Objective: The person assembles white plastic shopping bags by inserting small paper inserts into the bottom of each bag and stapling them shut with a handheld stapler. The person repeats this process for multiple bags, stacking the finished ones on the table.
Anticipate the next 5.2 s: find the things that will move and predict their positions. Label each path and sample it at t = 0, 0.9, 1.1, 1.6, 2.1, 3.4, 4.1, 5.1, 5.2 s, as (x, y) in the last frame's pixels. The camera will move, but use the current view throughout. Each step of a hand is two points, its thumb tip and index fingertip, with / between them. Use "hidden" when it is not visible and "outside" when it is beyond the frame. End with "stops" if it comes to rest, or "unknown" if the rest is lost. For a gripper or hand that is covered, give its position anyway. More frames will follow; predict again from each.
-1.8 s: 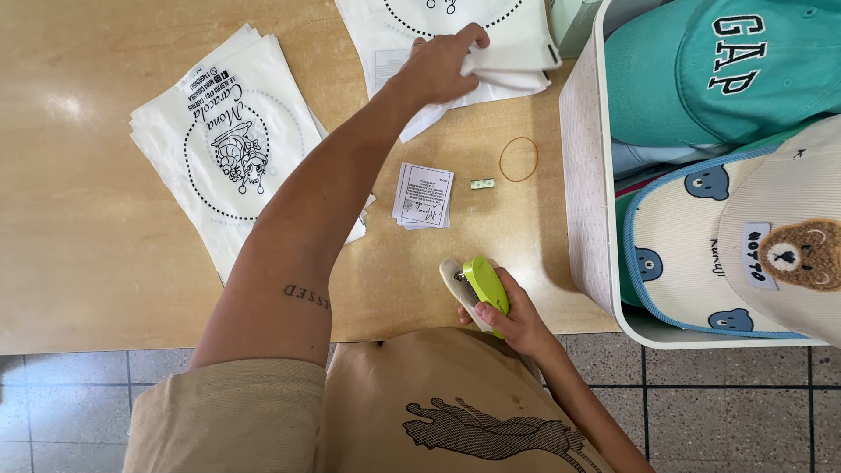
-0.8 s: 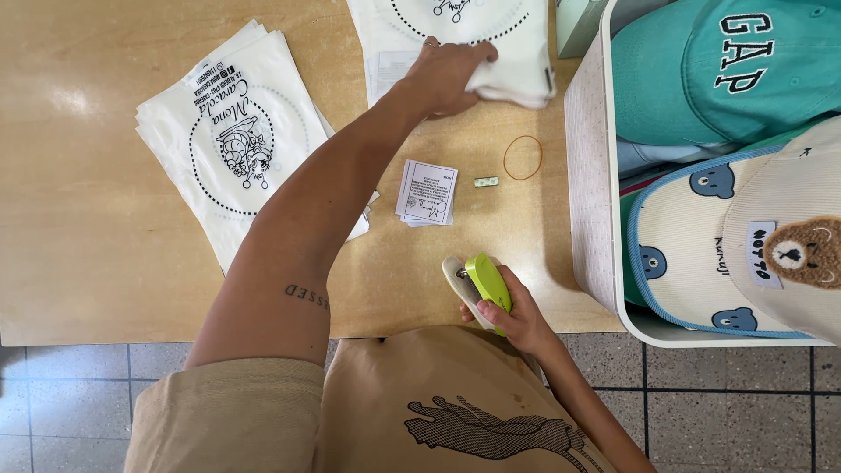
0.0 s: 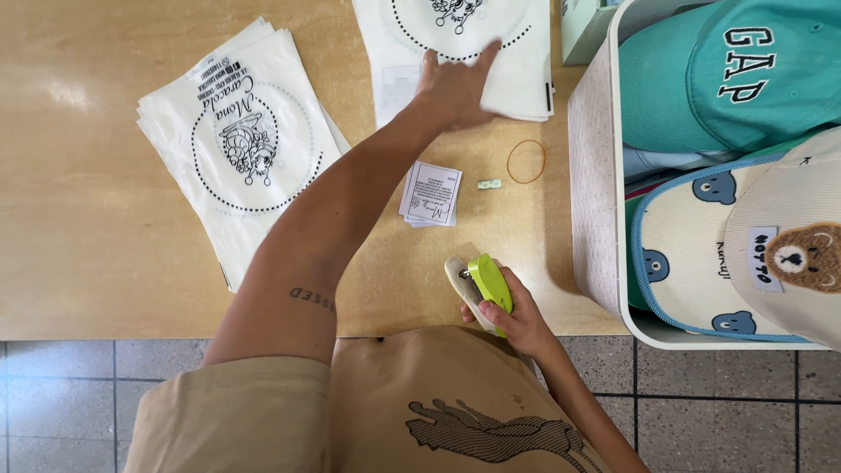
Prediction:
green and white stapler: (482, 290) (483, 293) (485, 294) (482, 292) (476, 293) (396, 274) (324, 280) (276, 316) (276, 316)
white printed plastic bag: (248, 147) (248, 147) (248, 147) (248, 147) (248, 147) (248, 147) (248, 147) (223, 141) (223, 139)
left hand: (492, 117)/(497, 43) (511, 89)/(491, 32) (513, 114)/(506, 56) (478, 122)/(487, 62) (417, 55)/(390, 25) (351, 103)/(350, 75) (274, 260)/(268, 247) (196, 206)/(196, 204) (189, 199)/(190, 196)
right hand: (481, 304)/(474, 281) (481, 304)/(477, 279) (483, 306)/(477, 279) (481, 304)/(476, 276) (479, 305)/(475, 278) (454, 287)/(464, 262) (426, 306)/(436, 277) (442, 218)/(442, 214) (448, 217)/(445, 206)

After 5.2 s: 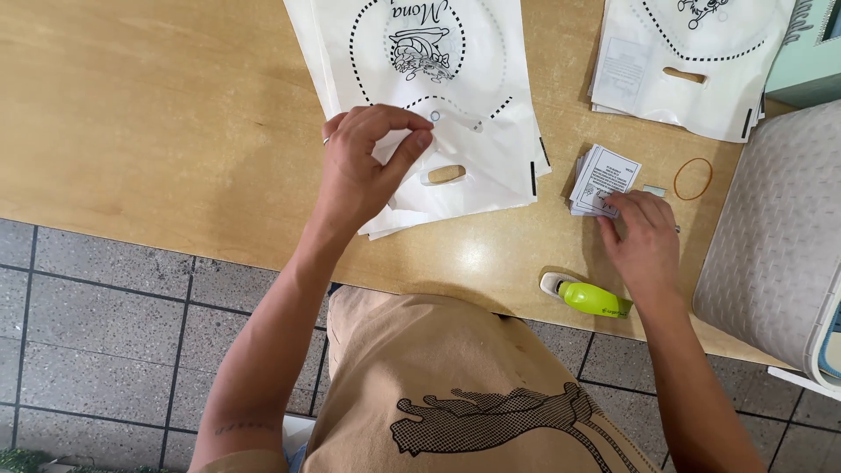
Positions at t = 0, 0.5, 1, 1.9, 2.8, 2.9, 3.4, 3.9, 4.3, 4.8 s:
white printed plastic bag: (420, 58) (420, 57) (421, 60) (422, 51) (422, 65) (422, 63) (417, 28) (409, 32) (445, 38) (467, 32)
small printed paper insert: (606, 181) (605, 179) (617, 183) (454, 202) (381, 192) (377, 189) (362, 141) hidden hidden hidden
left hand: (430, 133)/(427, 128) (438, 136)/(437, 129) (443, 140)/(441, 140) (453, 113)/(455, 113) (373, 195)/(343, 159) (358, 191)/(335, 152) (334, 136)/(333, 114) (327, 109)/(333, 87) (360, 60)/(371, 32) (382, 0)/(388, 5)
right hand: (603, 216)/(609, 204) (608, 214)/(606, 210) (622, 212)/(616, 210) (478, 227)/(477, 231) (390, 194)/(386, 194) (393, 200)/(389, 186) (442, 180)/(458, 124) (501, 148)/(524, 145) (485, 192)/(498, 189) (490, 176)/(523, 164)

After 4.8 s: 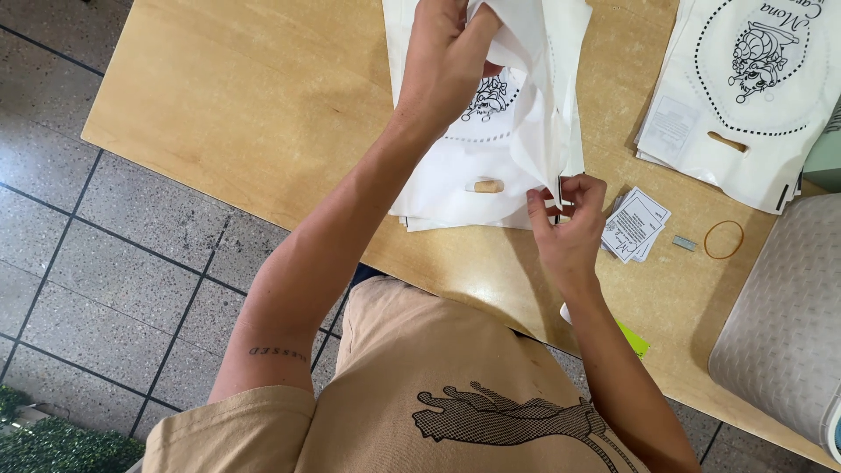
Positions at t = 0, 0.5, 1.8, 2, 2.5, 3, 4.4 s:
white printed plastic bag: (536, 66) (522, 81) (530, 99) (532, 98) (540, 91) (525, 95) (518, 80)
left hand: (489, 16)/(493, 21) (490, 74)/(508, 44) (410, 197)/(422, 152) (421, 195)/(427, 151) (446, 193)/(443, 159) (437, 195)/(439, 166) (449, 196)/(471, 183)
right hand: (534, 193)/(566, 188) (544, 207)/(521, 214) (581, 149)/(625, 120) (462, 253)/(459, 234) (460, 219)/(466, 187) (454, 213)/(461, 184) (490, 183)/(479, 164)

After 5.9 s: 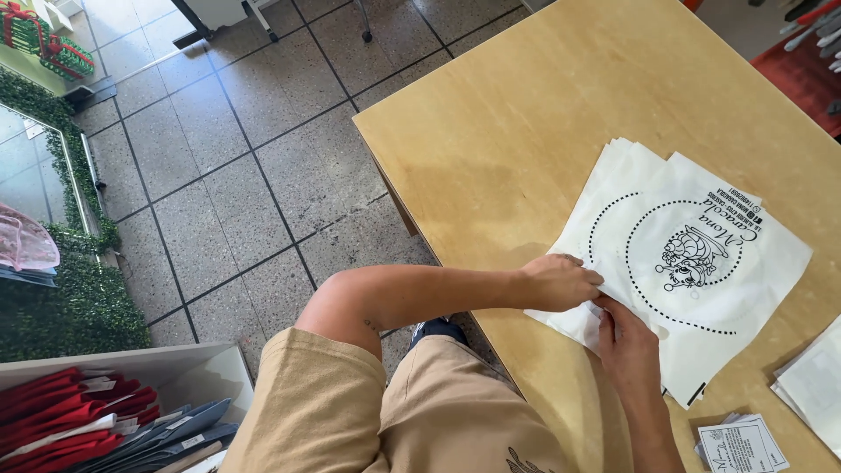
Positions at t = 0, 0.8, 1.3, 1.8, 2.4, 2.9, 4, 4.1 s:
green and white stapler: hidden outside (639, 421) (625, 342) (620, 361) (620, 358) stops
white printed plastic bag: (694, 258) (707, 259) (715, 268) (713, 273) (714, 274) (714, 282) (689, 267) (688, 267)
small printed paper insert: hidden (605, 312) (611, 320) hidden hidden hidden (589, 322) (589, 324)
left hand: (577, 286)/(575, 301) (587, 294)/(575, 305) (594, 307)/(593, 306) (589, 310)/(588, 311) (588, 311)/(589, 312) (586, 321)/(588, 323) (590, 297)/(580, 305) (589, 297)/(579, 307)
right hand: (608, 316)/(594, 300) outside (650, 411)/(611, 401) (636, 355)/(596, 346) (625, 371)/(601, 364) (625, 359)/(614, 363) (621, 350)/(618, 360) (620, 351)/(616, 361)

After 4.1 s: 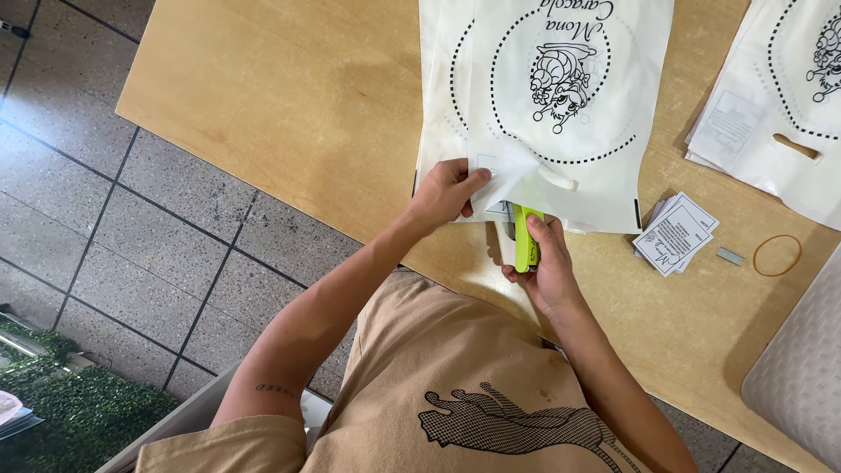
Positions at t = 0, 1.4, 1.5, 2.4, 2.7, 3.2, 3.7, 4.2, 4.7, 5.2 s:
white printed plastic bag: (562, 85) (546, 83) stops
left hand: (482, 176)/(482, 187) (478, 180)/(476, 197) (480, 181)/(476, 197) (480, 181)/(474, 199) (478, 175)/(478, 203) (477, 174)/(477, 203) (491, 172)/(479, 213) (523, 203)/(510, 226) (511, 200)/(499, 226) (503, 199)/(497, 226)
right hand: (531, 216)/(534, 223) (549, 207)/(532, 217) (546, 207)/(525, 218) (530, 205)/(515, 226) (527, 206)/(513, 216) (521, 215)/(518, 208) (526, 212)/(529, 215) (522, 212)/(529, 213) (514, 207)/(508, 220) (524, 211)/(495, 233)

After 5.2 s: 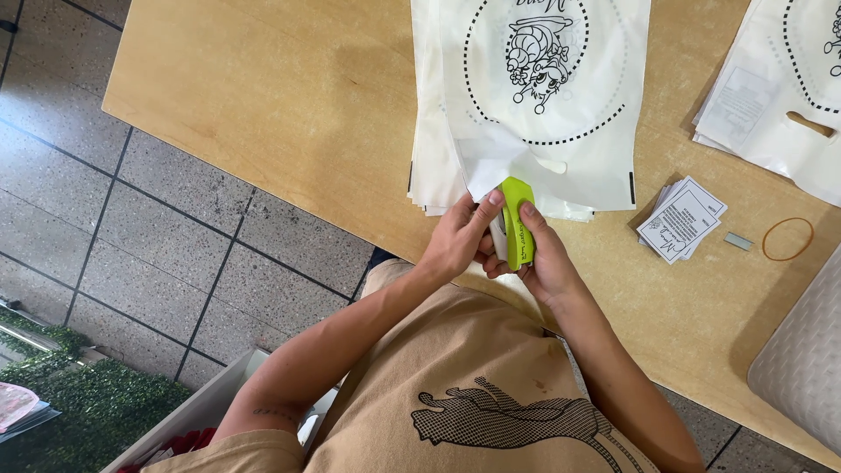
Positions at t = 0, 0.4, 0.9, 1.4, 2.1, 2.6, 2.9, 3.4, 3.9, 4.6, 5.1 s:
green and white stapler: (514, 225) (505, 225) (504, 218) (498, 222) (499, 226) (502, 228) (498, 231) (500, 238) (523, 254) (651, 337) (663, 346)
white printed plastic bag: (539, 62) (539, 58) (522, 60) (517, 64) (526, 66) (525, 66) (523, 68) (522, 72) (537, 58) (775, 54) outside
left hand: (501, 190)/(496, 217) (479, 194)/(461, 206) (476, 192)/(468, 206) (462, 189)/(456, 216) (478, 203)/(462, 224) (481, 203)/(469, 232) (478, 208)/(472, 238) (507, 191)/(502, 216) (478, 159)/(479, 159) outside (799, 112)/(774, 100)
right hand: (523, 201)/(494, 225) (517, 201)/(483, 224) (514, 182)/(482, 210) (501, 194)/(473, 208) (512, 188)/(481, 215) (516, 186)/(476, 217) (508, 190)/(476, 213) (510, 192)/(487, 212) (529, 234)/(503, 245) (678, 326)/(633, 304) (698, 346)/(644, 310)

